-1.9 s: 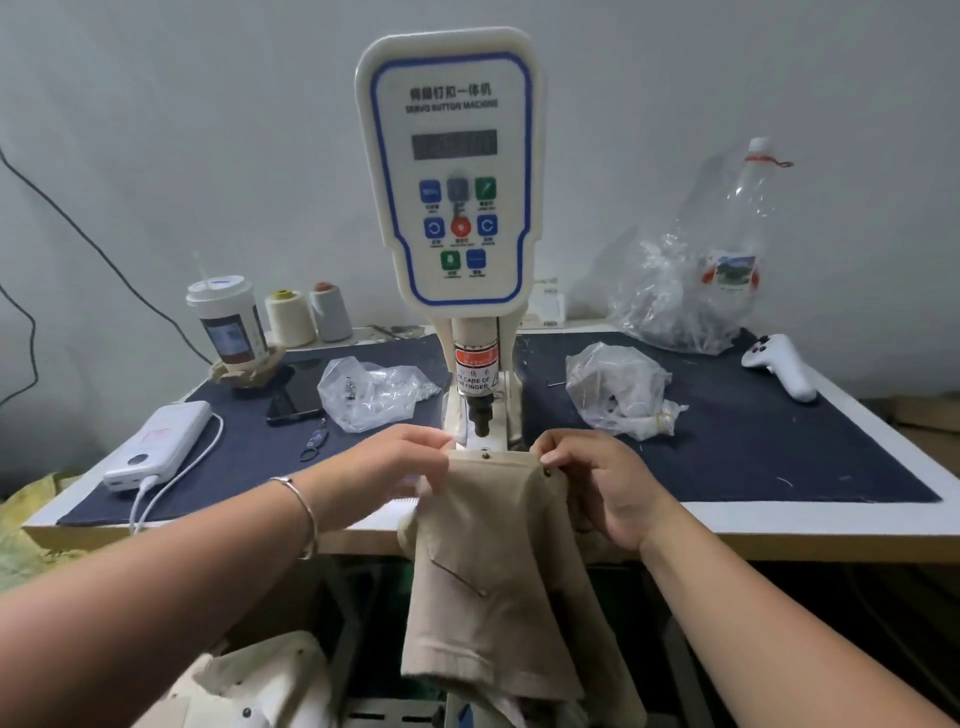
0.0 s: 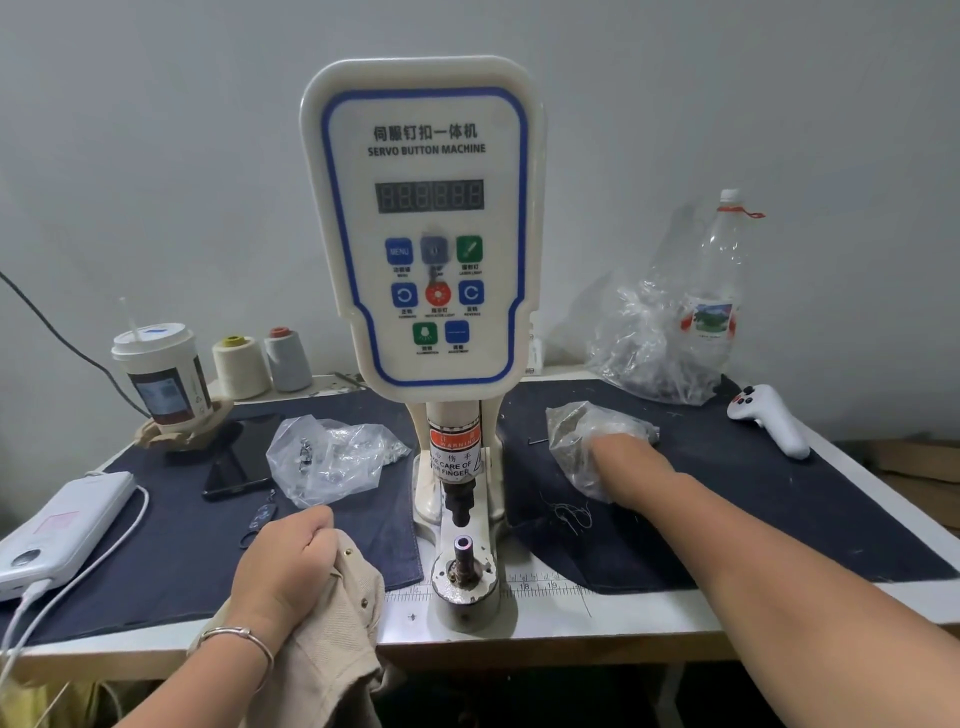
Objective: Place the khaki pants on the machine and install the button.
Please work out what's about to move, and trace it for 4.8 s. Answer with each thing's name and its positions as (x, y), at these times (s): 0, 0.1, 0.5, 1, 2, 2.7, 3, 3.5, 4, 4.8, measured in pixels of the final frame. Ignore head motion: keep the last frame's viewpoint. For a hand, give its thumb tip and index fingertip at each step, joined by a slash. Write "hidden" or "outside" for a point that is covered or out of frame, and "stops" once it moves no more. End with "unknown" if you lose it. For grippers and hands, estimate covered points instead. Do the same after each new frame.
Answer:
khaki shorts: (318, 653) (318, 652) (323, 658) (319, 663) (328, 640) (328, 640) (330, 637) (330, 630) (328, 643) (335, 659)
left hand: (318, 536)/(314, 550) (319, 537)/(314, 550) (319, 537)/(316, 551) (316, 538)/(316, 552) (318, 538)/(314, 550) (318, 538)/(314, 550) (317, 538)/(314, 552) (319, 539)/(315, 553) (318, 539)/(314, 552) (334, 516)/(328, 544)

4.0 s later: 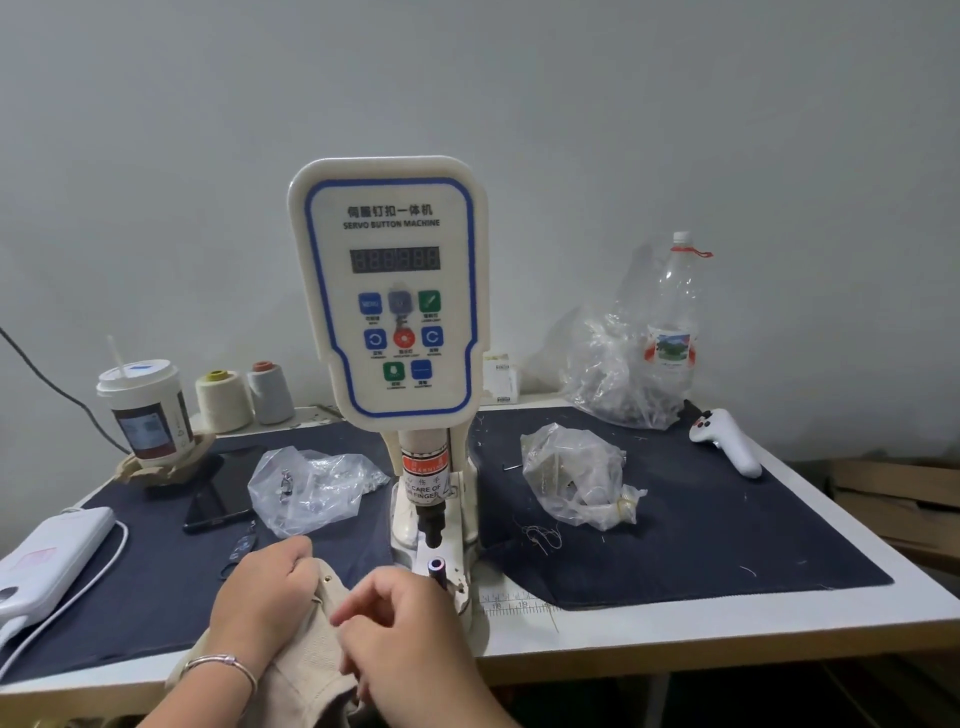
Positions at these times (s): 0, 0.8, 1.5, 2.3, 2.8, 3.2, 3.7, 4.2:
khaki shorts: (307, 668) (314, 685) (321, 681) (317, 676) (317, 672) (314, 677) (312, 702) (297, 714)
left hand: (299, 566)/(295, 578) (315, 543)/(309, 571) (308, 558)/(315, 561) (311, 549)/(297, 575) (313, 542)/(302, 567) (314, 544)/(296, 574) (315, 550)/(308, 581) (302, 566)/(303, 580)
right hand: (354, 625)/(331, 624) (290, 500)/(284, 490) (324, 480)/(319, 473) (304, 504)/(302, 502) (303, 503)/(299, 496) (301, 494)/(291, 494) (304, 471)/(297, 482) (466, 609)/(476, 635)

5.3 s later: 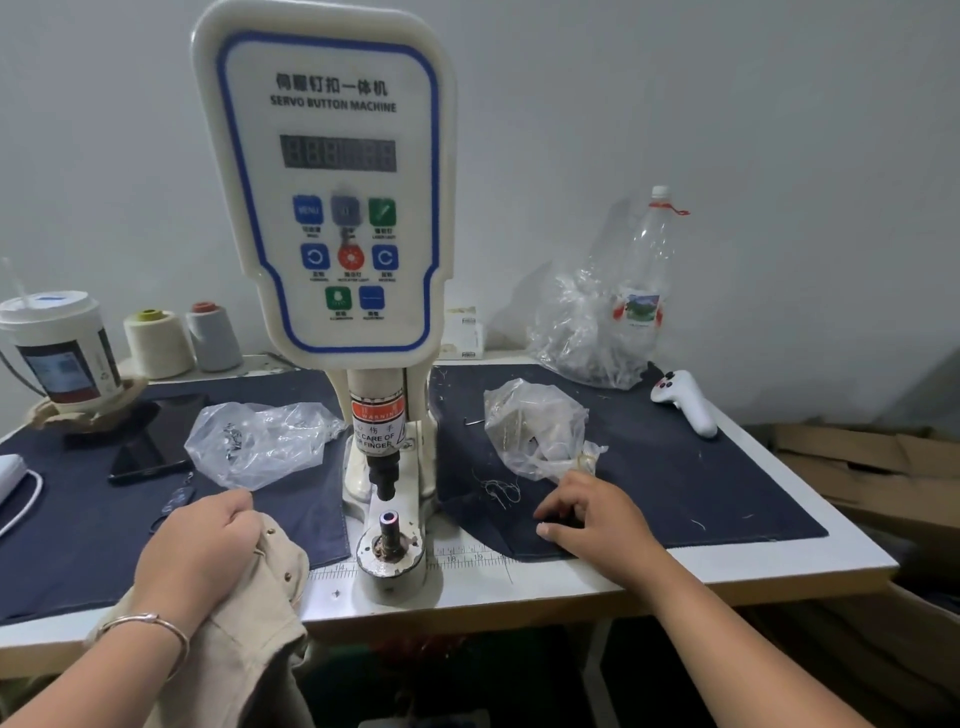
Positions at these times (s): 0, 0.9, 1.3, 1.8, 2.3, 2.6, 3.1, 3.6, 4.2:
khaki shorts: (240, 653) (254, 591) (254, 615) (246, 639) (240, 647) (232, 646) outside outside outside
left hand: (236, 522)/(234, 536) (235, 515)/(231, 539) (239, 518)/(236, 537) (237, 523)/(233, 533) (236, 523)/(235, 533) (242, 525)/(232, 538) (273, 639)/(271, 624) (261, 699)/(273, 647) (363, 688)/(385, 686)
right hand: (534, 526)/(533, 523) (541, 508)/(539, 511) (443, 518)/(443, 521) (385, 512)/(389, 515) (394, 513)/(386, 516) (429, 527)/(428, 540) (346, 628)/(337, 607) (442, 628)/(447, 628) (490, 595)/(475, 544)

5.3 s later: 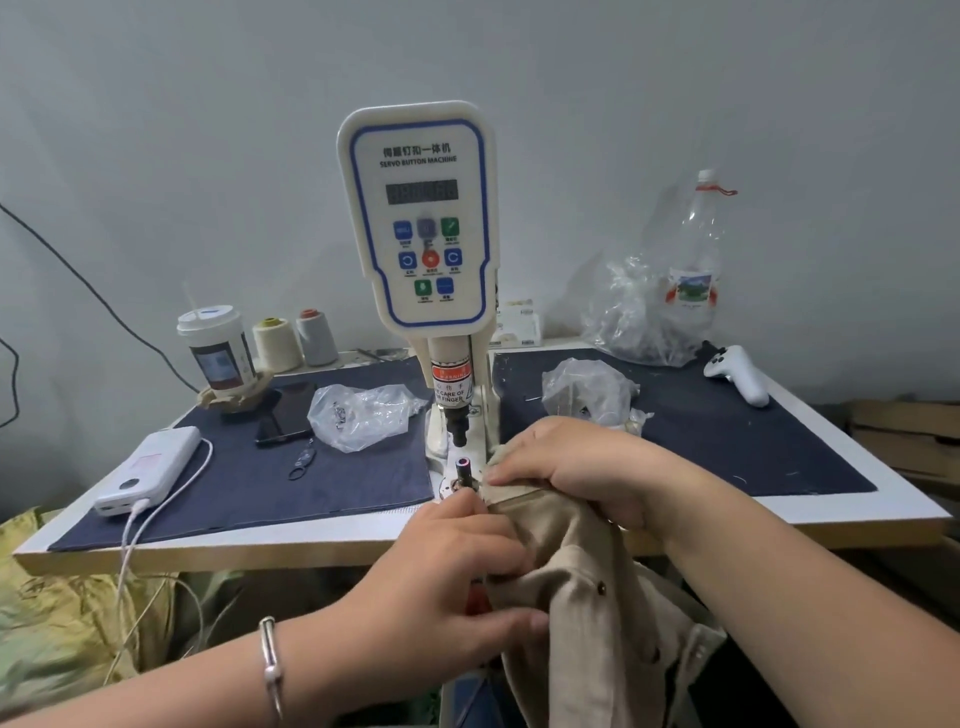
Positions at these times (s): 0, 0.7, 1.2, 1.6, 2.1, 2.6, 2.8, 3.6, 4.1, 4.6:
khaki shorts: (600, 615) (480, 595) (512, 588) (493, 572) (480, 543) (485, 554) (485, 554) (485, 560) (483, 563) (488, 611)
left hand: (563, 619)/(516, 595) (494, 484)/(485, 478) (465, 516)/(420, 522) (442, 492)/(423, 504) (432, 466)/(421, 477) (428, 471)/(421, 480) (427, 471)/(422, 480) (427, 471)/(419, 481) (427, 472)/(422, 482) (447, 507)/(434, 515)
right hand: (484, 480)/(494, 499) (511, 506)/(468, 470) (539, 507)/(542, 515) (503, 487)/(516, 494) (498, 464)/(508, 469) (499, 462)/(507, 472) (499, 462)/(507, 471) (500, 464)/(512, 473) (501, 464)/(509, 472) (518, 507)/(519, 530)

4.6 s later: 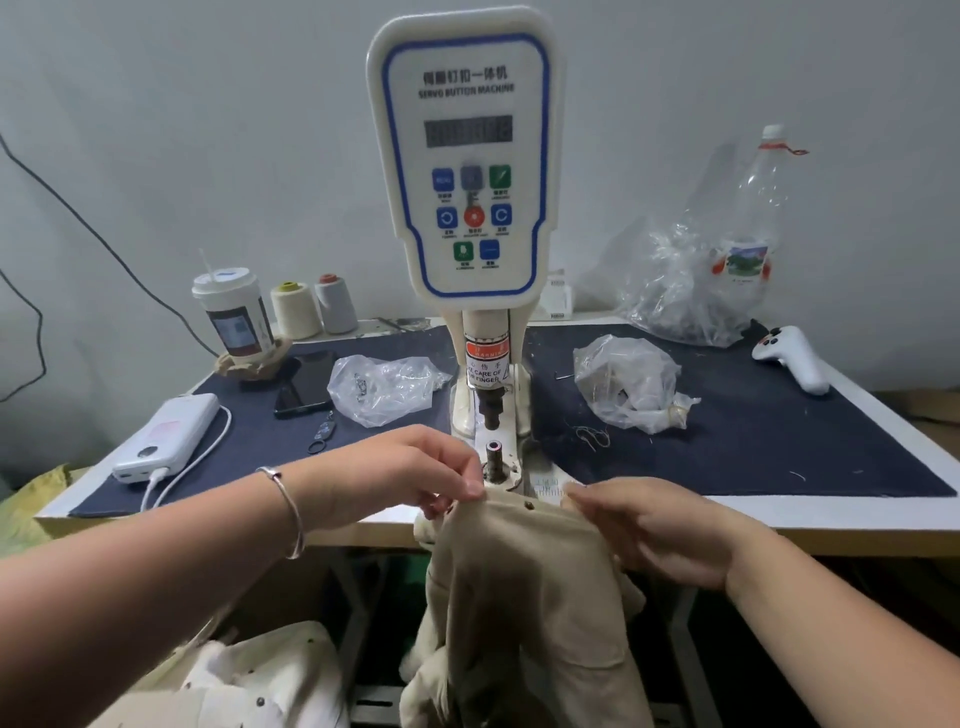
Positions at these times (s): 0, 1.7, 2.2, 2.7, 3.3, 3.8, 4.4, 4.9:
khaki shorts: (525, 615) hidden hidden outside stops

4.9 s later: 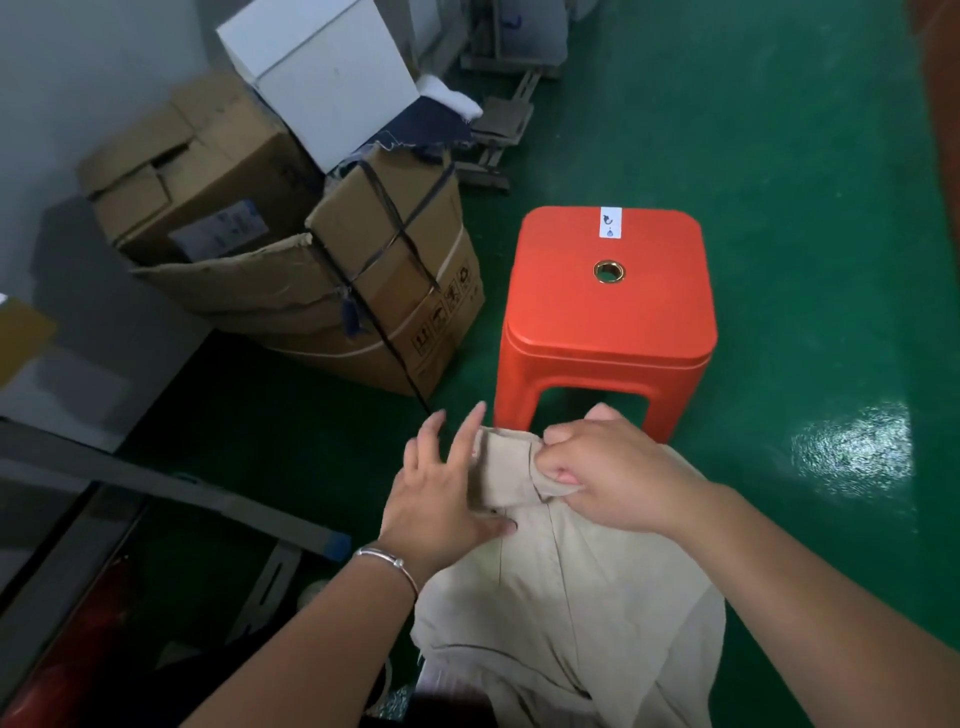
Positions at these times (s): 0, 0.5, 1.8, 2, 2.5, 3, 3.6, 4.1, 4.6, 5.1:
khaki shorts: (570, 585) (569, 627) hidden hidden hidden outside outside outside outside outside
left hand: (518, 520)/(483, 401) (456, 559)/(475, 518) unknown
right hand: (578, 474)/(580, 478) (623, 562)/(635, 552) unknown

